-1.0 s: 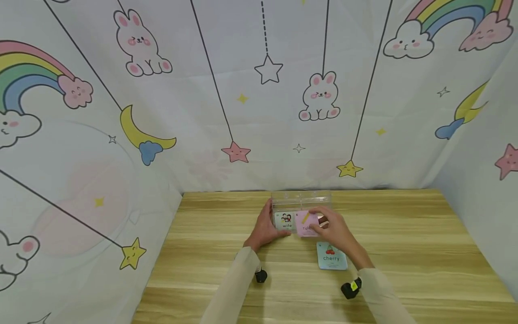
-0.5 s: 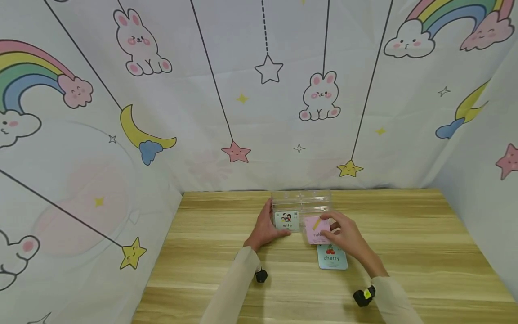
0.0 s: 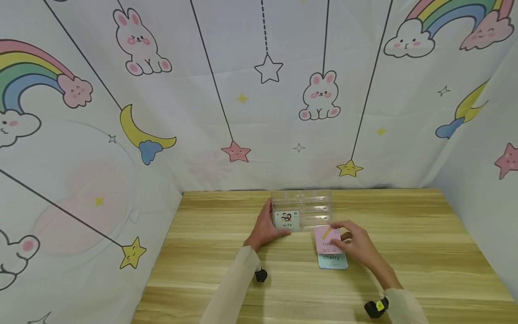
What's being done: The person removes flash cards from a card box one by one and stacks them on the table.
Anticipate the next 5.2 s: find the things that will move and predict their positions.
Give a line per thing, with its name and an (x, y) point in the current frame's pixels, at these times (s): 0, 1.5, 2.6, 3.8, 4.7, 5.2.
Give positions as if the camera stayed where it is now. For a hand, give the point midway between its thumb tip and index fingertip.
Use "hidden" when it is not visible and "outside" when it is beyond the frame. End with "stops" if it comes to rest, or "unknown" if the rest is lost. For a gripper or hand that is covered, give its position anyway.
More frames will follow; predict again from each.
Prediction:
pink ruler flash card: (328, 239) (330, 253) stops
right hand: (325, 233) (328, 246) (328, 244) (297, 221) (287, 220) (289, 216)

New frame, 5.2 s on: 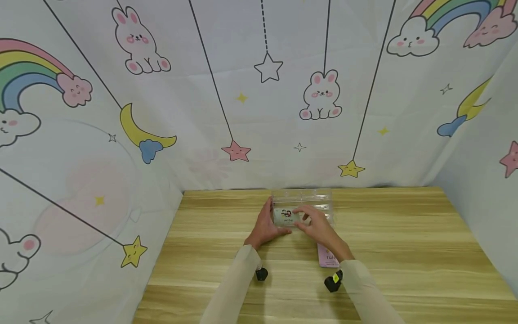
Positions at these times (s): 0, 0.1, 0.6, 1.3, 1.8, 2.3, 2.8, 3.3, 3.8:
pale green wife flash card: (287, 217) (286, 216) (296, 216) (316, 223) (326, 233) (332, 245) (332, 251) stops
right hand: (288, 217) (289, 217) (294, 213) (313, 218) (324, 227) (330, 238) (330, 243) (330, 246) (329, 248)

